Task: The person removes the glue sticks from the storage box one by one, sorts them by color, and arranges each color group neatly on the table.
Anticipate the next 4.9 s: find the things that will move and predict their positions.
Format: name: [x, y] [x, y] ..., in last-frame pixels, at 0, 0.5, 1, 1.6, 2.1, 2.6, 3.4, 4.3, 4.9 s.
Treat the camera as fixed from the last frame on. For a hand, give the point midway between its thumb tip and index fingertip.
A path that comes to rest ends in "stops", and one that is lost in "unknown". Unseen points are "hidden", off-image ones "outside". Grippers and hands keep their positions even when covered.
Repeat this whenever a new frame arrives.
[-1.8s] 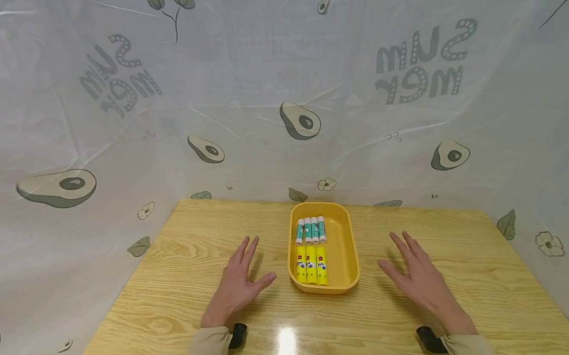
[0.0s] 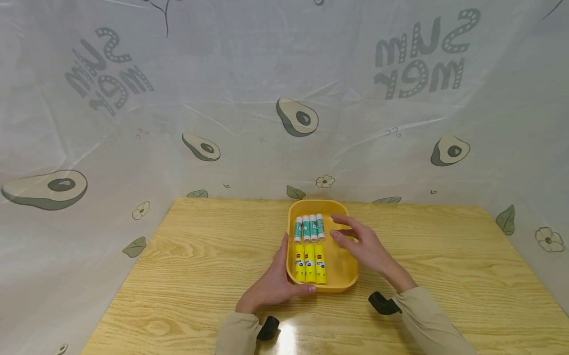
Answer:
yellow glue stick: [320, 264] [320, 264] [324, 265] [321, 265] [320, 263] [325, 248] [362, 246] [373, 266] [373, 271]
right hand: [336, 225] [323, 235] [320, 244] [321, 254] [322, 249] [327, 232] [363, 227] [374, 249] [374, 255]

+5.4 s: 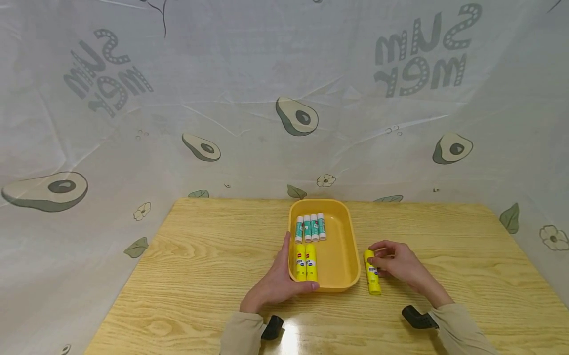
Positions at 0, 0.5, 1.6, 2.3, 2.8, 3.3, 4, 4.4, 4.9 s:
right hand: [374, 256] [374, 256] [381, 248] [375, 233] [358, 232] [341, 233] [320, 245] [314, 250] [310, 251]

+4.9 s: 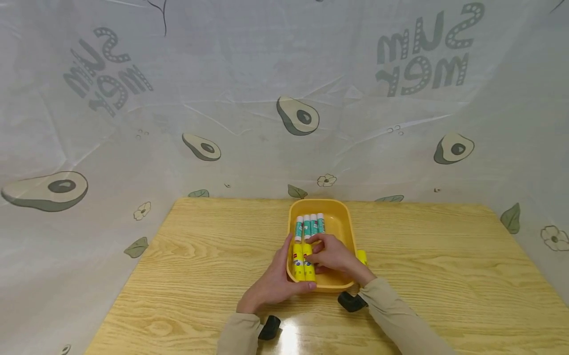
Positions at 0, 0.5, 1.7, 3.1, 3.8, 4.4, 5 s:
yellow glue stick: [309, 262] [307, 263] [306, 263] [333, 246] [361, 248] [375, 254] [380, 265]
right hand: [311, 251] [309, 251] [309, 250] [338, 228] [366, 229] [380, 236] [384, 248]

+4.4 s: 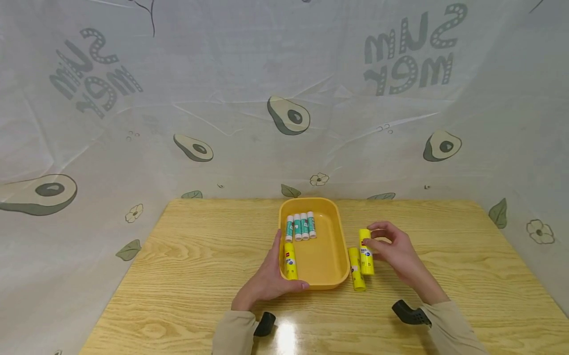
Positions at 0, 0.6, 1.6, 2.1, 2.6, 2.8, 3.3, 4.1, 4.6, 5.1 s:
yellow glue stick: [366, 251] [371, 262] [369, 268] stops
right hand: [371, 233] [375, 245] [370, 252] [370, 253] [371, 252] [372, 250] [375, 249] [369, 233] [354, 230] [342, 230]

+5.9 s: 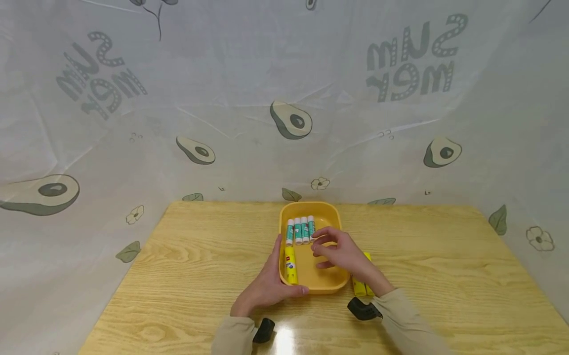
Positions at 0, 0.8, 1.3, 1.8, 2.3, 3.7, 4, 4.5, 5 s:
yellow glue stick: [291, 265] [291, 265] [291, 265] [290, 265] [295, 266] [300, 253] [303, 250] [315, 247] [332, 248]
right hand: [318, 242] [302, 247] [298, 249] [295, 253] [296, 256] [305, 236] [307, 232] [320, 229] [337, 229]

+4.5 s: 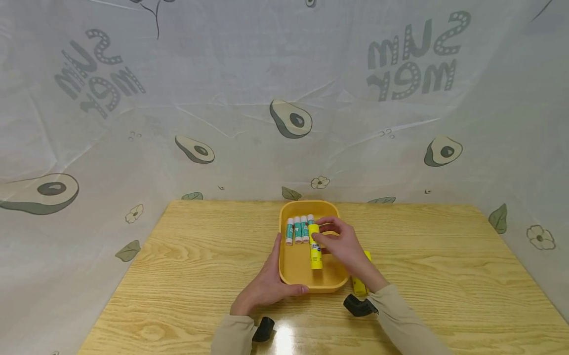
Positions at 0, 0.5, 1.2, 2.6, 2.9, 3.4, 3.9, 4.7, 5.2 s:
yellow glue stick: [316, 247] [332, 248] [357, 252] [385, 270] [384, 272] stops
right hand: [320, 228] [338, 229] [360, 233] [387, 252] [385, 255] stops

